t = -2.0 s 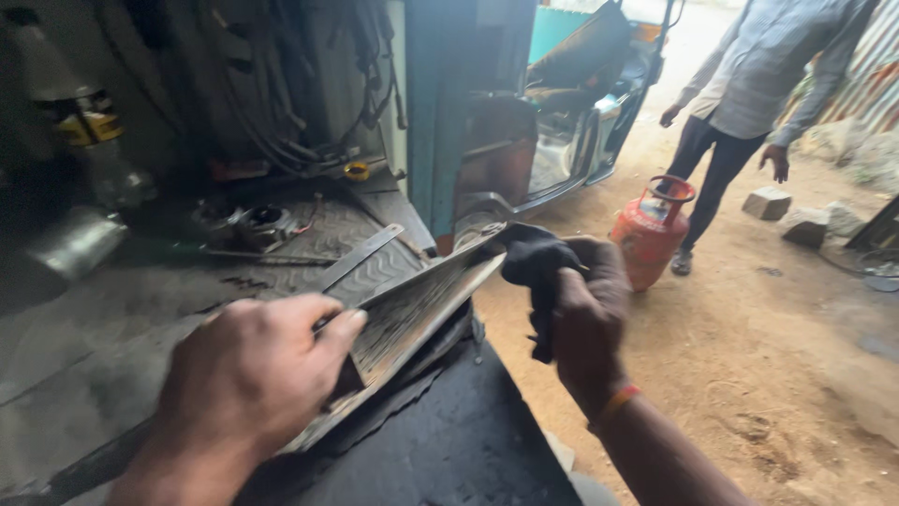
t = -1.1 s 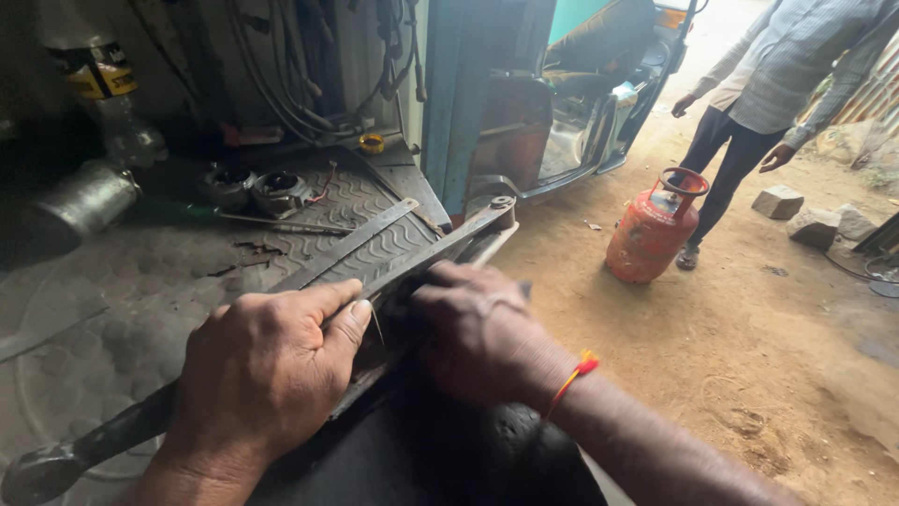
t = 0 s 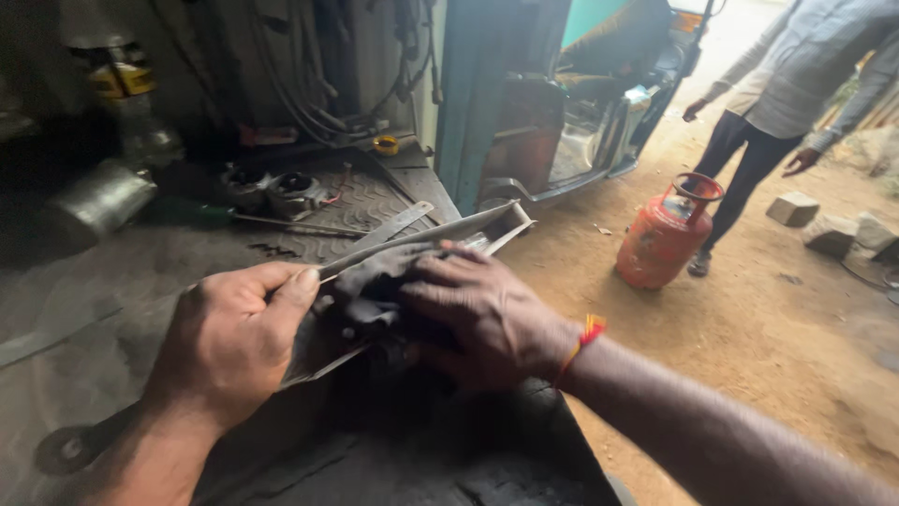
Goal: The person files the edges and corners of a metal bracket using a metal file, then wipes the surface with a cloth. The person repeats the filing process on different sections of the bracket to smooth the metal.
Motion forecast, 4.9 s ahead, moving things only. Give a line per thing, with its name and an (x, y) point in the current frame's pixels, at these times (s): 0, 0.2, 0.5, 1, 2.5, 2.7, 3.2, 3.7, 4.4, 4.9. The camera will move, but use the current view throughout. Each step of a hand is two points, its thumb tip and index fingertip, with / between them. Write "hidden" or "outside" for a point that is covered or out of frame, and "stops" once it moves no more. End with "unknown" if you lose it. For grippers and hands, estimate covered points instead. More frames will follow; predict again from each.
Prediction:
long tapered metal channel bracket: (344, 316) (354, 312) (369, 312) (384, 318) (370, 330) (371, 329) (358, 287) (337, 336) (364, 267) (376, 264)
dark grey cloth: (382, 288) (426, 275) (463, 262) (483, 245) (477, 227) (501, 224) (342, 358) (455, 254) (251, 292) (278, 288)
left hand: (309, 267)/(318, 276) (305, 279)/(312, 279) (321, 289)/(330, 278) (353, 289)/(349, 279) (335, 347)/(307, 333) (342, 341)/(312, 336) (323, 276)/(325, 245) (264, 248)/(280, 245) (176, 215)/(234, 242) (221, 227)/(258, 263)
right hand: (415, 362)/(388, 298) (458, 309)/(443, 286) (490, 274)/(479, 261) (523, 266)/(487, 241) (502, 261)/(468, 238) (511, 260)/(492, 228) (383, 369)/(336, 331) (472, 252)/(464, 231) (297, 399)/(251, 345) (320, 324)/(315, 324)

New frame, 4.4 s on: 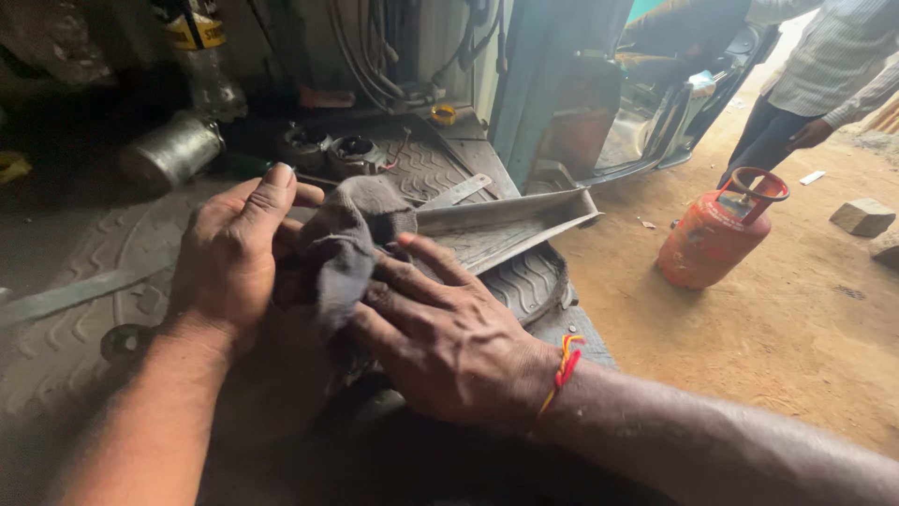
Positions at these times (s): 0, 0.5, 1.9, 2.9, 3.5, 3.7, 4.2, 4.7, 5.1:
long tapered metal channel bracket: (442, 236) (455, 234) (382, 243) (414, 266) (422, 264) (415, 266) (411, 269) (407, 282) (420, 267)
dark grey cloth: (344, 246) (367, 246) (416, 234) (483, 245) (555, 235) (548, 245) (441, 263) (398, 216) (478, 216)
left hand: (281, 166)/(324, 199) (320, 182)/(344, 221) (335, 187)/(353, 218) (341, 203)/(353, 234) (345, 201)/(354, 234) (345, 201)/(359, 237) (350, 195)/(361, 237) (338, 200)/(359, 231) (344, 211)/(340, 251)
right hand: (377, 353)/(342, 297) (403, 286)/(397, 285) (418, 321)/(402, 288) (488, 328)/(481, 250) (532, 271)/(539, 227) (532, 294)/(551, 255) (457, 306)/(447, 276) (438, 255)/(423, 229) (501, 236)/(505, 211)

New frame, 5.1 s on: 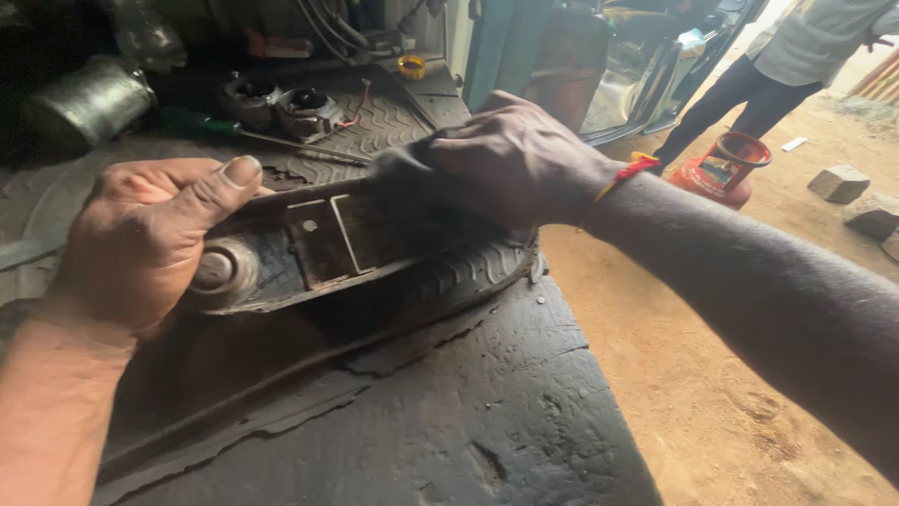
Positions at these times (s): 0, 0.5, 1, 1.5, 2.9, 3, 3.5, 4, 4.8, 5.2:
long tapered metal channel bracket: (351, 236) (344, 232) (345, 232) (349, 235) (380, 259) (381, 260) (384, 257) (378, 262) stops
dark grey cloth: (414, 176) (533, 175) (524, 182) (526, 191) (551, 213) (557, 227) (479, 269) (415, 434) (222, 155) (222, 155)
long flat metal file blade: (398, 149) (398, 149) (398, 149) (398, 149) (398, 149) (398, 149) (398, 149) (398, 149) (398, 149) (317, 182)
left hand: (249, 172)/(254, 220) (244, 177)/(259, 211) (248, 180)/(253, 228) (262, 188)/(270, 226) (356, 271)/(331, 267) (358, 276)/(336, 276) (366, 259)/(340, 256) (364, 254)/(343, 249) (365, 274)/(344, 262) (366, 273)/(350, 262)
right hand: (440, 199)/(444, 170) (564, 187)/(545, 167) (536, 176)/(538, 172) (531, 184)/(523, 176) (567, 229)/(550, 191) (566, 239)/(555, 214) (513, 288)/(511, 258) (484, 461)/(391, 413) (366, 154)/(331, 146) (390, 179)/(380, 163)

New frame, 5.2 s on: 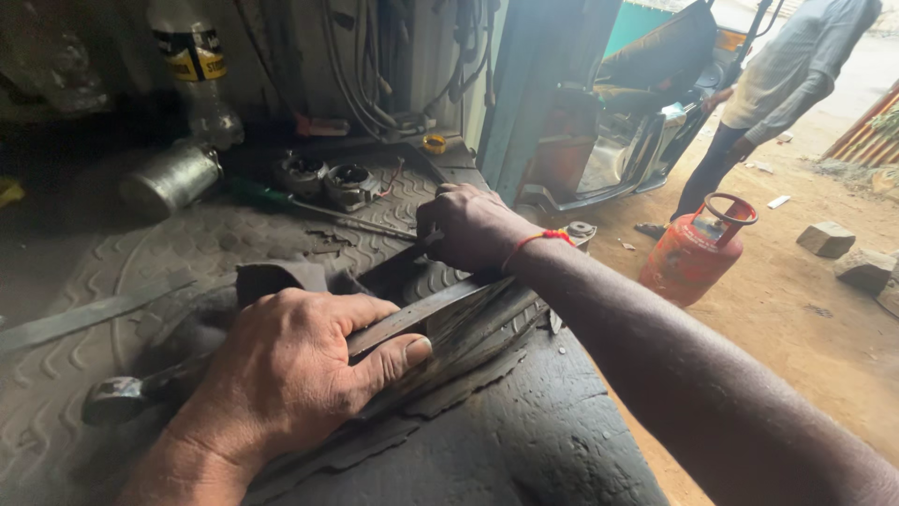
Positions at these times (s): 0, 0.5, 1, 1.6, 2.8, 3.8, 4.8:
long tapered metal channel bracket: (433, 330) (424, 327) stops
long flat metal file blade: (391, 264) (600, 93) (760, 303) (720, 269) (757, 273) (703, 318) (723, 314)
left hand: (426, 340)/(406, 329) (419, 346)/(397, 329) (398, 313)/(385, 315) (378, 297)/(377, 293) (386, 298)/(382, 293) (379, 302)/(368, 300) (372, 302)/(372, 297)
right hand: (430, 250)/(421, 235) (575, 154)/(566, 131) (575, 318)/(569, 301) (576, 291)/(568, 285) (589, 290)/(587, 276) (572, 320)/(573, 305) (570, 322)/(570, 311)

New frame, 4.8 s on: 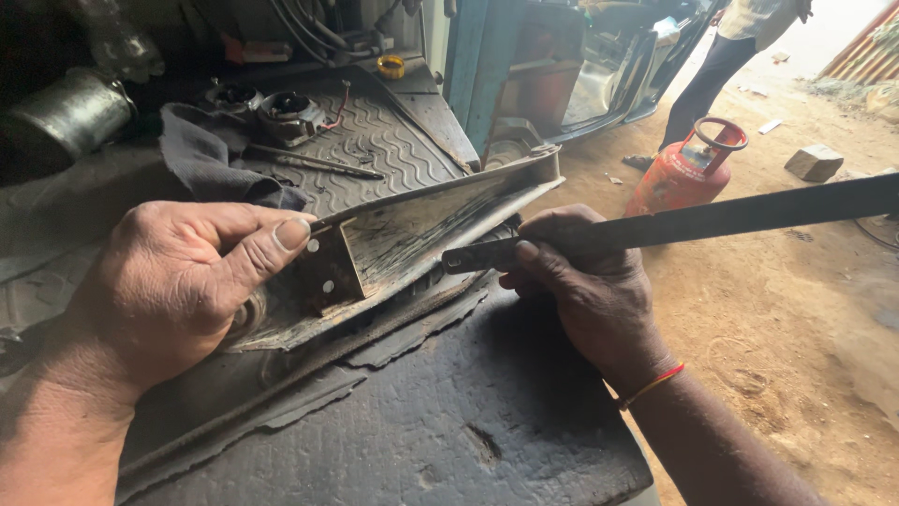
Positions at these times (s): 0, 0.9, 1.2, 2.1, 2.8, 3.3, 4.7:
long flat metal file blade: (681, 225) (680, 226) (676, 228) (675, 226) (670, 226) (668, 218) (623, 153)
right hand: (525, 248)/(526, 236) (528, 249)/(528, 233) (527, 250)/(527, 234) (527, 248)/(528, 232) (528, 246)/(529, 233) (525, 251)/(523, 236) (527, 208)/(512, 205)

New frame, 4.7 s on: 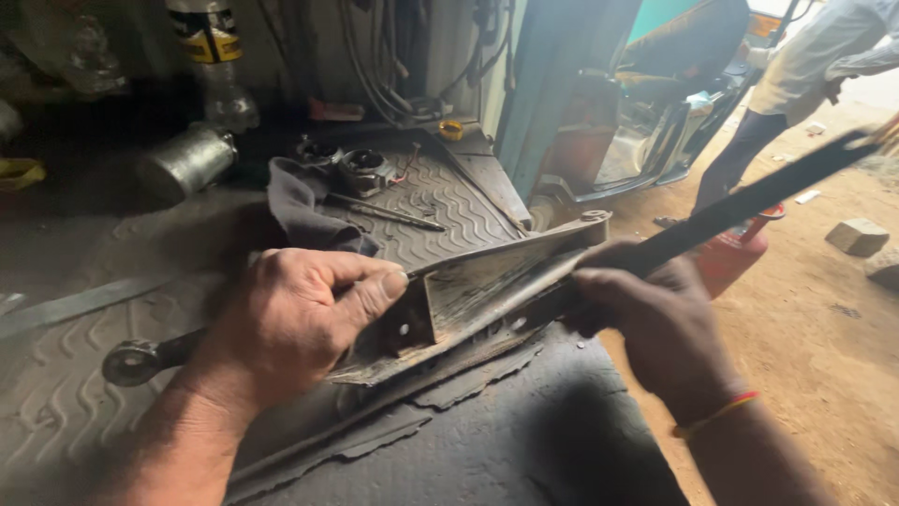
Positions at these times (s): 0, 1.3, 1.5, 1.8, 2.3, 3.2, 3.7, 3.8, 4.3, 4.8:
long tapered metal channel bracket: (428, 302) (442, 311) (444, 308) (443, 313) (430, 316) (414, 281) (418, 290) (418, 291) (422, 285) (424, 295)
long flat metal file blade: (688, 232) (686, 207) (680, 224) (687, 223) (675, 245) (763, 235) (771, 226) (768, 217) (729, 226) (756, 220)
left hand: (392, 280)/(393, 274) (422, 301)/(409, 289) (426, 297)/(417, 279) (424, 296)/(413, 281) (400, 282)/(398, 275) (368, 260)/(354, 248) (368, 277)/(360, 266) (365, 278)/(364, 270) (365, 263)/(366, 262) (370, 265)/(371, 267)
right hand: (593, 274)/(577, 269) (548, 274)/(541, 286) (537, 298)/(535, 293) (543, 297)/(541, 294) (554, 292)/(538, 307) (651, 238)/(643, 236) (603, 253)/(599, 244) (610, 240)/(604, 239) (582, 269)/(579, 258) (609, 245)/(601, 240)

